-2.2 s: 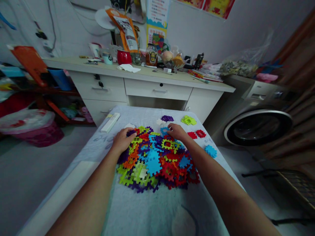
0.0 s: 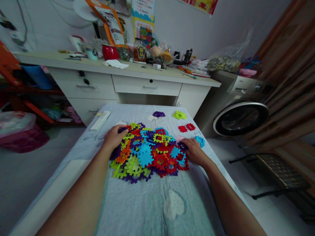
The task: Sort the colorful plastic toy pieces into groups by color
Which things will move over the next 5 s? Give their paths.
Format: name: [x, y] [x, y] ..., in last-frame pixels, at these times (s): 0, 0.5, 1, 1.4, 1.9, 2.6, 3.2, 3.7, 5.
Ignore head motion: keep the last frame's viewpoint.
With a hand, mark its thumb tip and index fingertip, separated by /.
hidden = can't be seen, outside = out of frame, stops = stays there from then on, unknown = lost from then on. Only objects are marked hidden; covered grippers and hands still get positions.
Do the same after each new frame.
purple plastic frame piece: hidden [182, 141] [183, 140] [182, 137] [181, 137] [162, 114] [160, 114] stops
red plastic piece: hidden hidden hidden hidden hidden hidden hidden [160, 130] [185, 126]
right hand: [188, 152]/[180, 142] [185, 144]/[183, 144] [187, 139]/[185, 137] [184, 140]/[183, 134] [182, 142]/[182, 133] [163, 118]/[166, 115] [164, 129]/[163, 126] [163, 132]/[163, 130] [188, 124]/[186, 123]

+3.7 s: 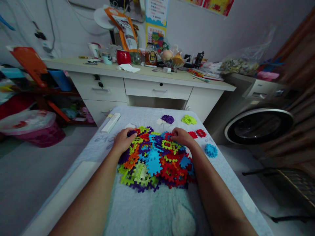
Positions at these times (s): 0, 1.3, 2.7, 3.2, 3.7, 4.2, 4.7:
red plastic piece: [169, 136] [196, 133] stops
light blue plastic frame piece: hidden [167, 135] [171, 133] [210, 143] [213, 150] stops
right hand: [172, 138]/[172, 136] [199, 131]/[197, 129] [178, 131]/[176, 132] [216, 142]/[214, 142] [222, 146]/[220, 146] [189, 151]/[187, 149] [185, 150]/[183, 149]

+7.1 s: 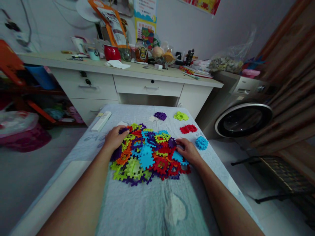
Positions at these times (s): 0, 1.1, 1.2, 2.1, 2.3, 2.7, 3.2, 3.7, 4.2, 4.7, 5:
purple plastic gear: [172, 143] [158, 117] stops
lime green plastic piece: hidden hidden hidden [165, 133] [165, 132] [169, 131] [177, 117] [177, 114] [179, 115] hidden hidden
light blue toothed plastic piece: hidden hidden hidden hidden hidden hidden [163, 132] [163, 132] [163, 132] [163, 131] [169, 131]
right hand: [176, 148]/[174, 142] [160, 119]/[163, 118] [159, 118]/[161, 117] [168, 138]/[167, 133] [169, 135]/[168, 132] [171, 130]/[171, 128] [175, 117]/[178, 116] [177, 115]/[179, 112] [166, 131]/[164, 128] [167, 133]/[163, 129] [173, 130]/[171, 129]

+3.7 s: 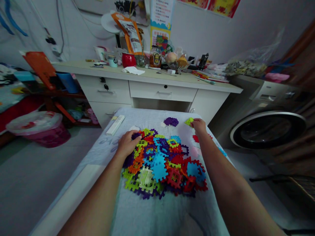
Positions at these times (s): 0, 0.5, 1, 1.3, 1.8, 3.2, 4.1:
light blue toothed plastic piece: [175, 140] [175, 140] [176, 138] [183, 139] [213, 146] [221, 156] hidden
light blue plastic gear: [193, 169] [193, 169] [193, 169] [193, 169] [193, 169] [193, 169] [208, 155]
right hand: [190, 121]/[192, 119] [179, 139]/[177, 136] [180, 141]/[175, 136] [186, 138]/[184, 137] [220, 150]/[217, 147] [194, 173]/[191, 163] [218, 157]/[214, 152]

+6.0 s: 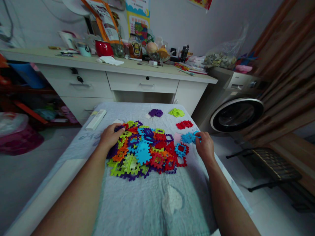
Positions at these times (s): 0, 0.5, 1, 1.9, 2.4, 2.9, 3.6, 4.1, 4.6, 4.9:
light blue square frame piece: [181, 149] [181, 149] [182, 146] [187, 139] stops
red plastic gear: hidden hidden hidden [183, 148] [183, 147] [176, 150] [165, 150] [179, 124] stops
right hand: [197, 138]/[194, 136] [188, 141]/[184, 140] [181, 149]/[180, 142] [190, 140]/[189, 135] [181, 151]/[181, 147] [178, 157]/[174, 148] [168, 154]/[162, 153] [182, 123]/[180, 122] [185, 122]/[184, 120] [181, 128]/[178, 128]

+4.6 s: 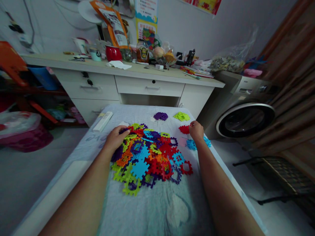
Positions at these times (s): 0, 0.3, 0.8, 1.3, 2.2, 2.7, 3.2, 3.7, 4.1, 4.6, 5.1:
purple plastic frame piece: [173, 142] [173, 142] [173, 141] [172, 139] [169, 130] [158, 116] stops
small lime green plastic piece: [165, 135] [165, 135] [165, 135] [165, 135] [165, 135] [165, 135] [165, 135] [165, 134] [166, 128] [179, 115] [179, 115]
right hand: [191, 127]/[190, 125] [187, 133]/[184, 133] [177, 146]/[172, 138] [176, 141]/[175, 141] [173, 127]/[173, 127] [159, 116]/[159, 114] [167, 120]/[166, 119] [168, 139]/[165, 134] [170, 131]/[169, 131] [184, 116]/[182, 115] [183, 114]/[183, 112]

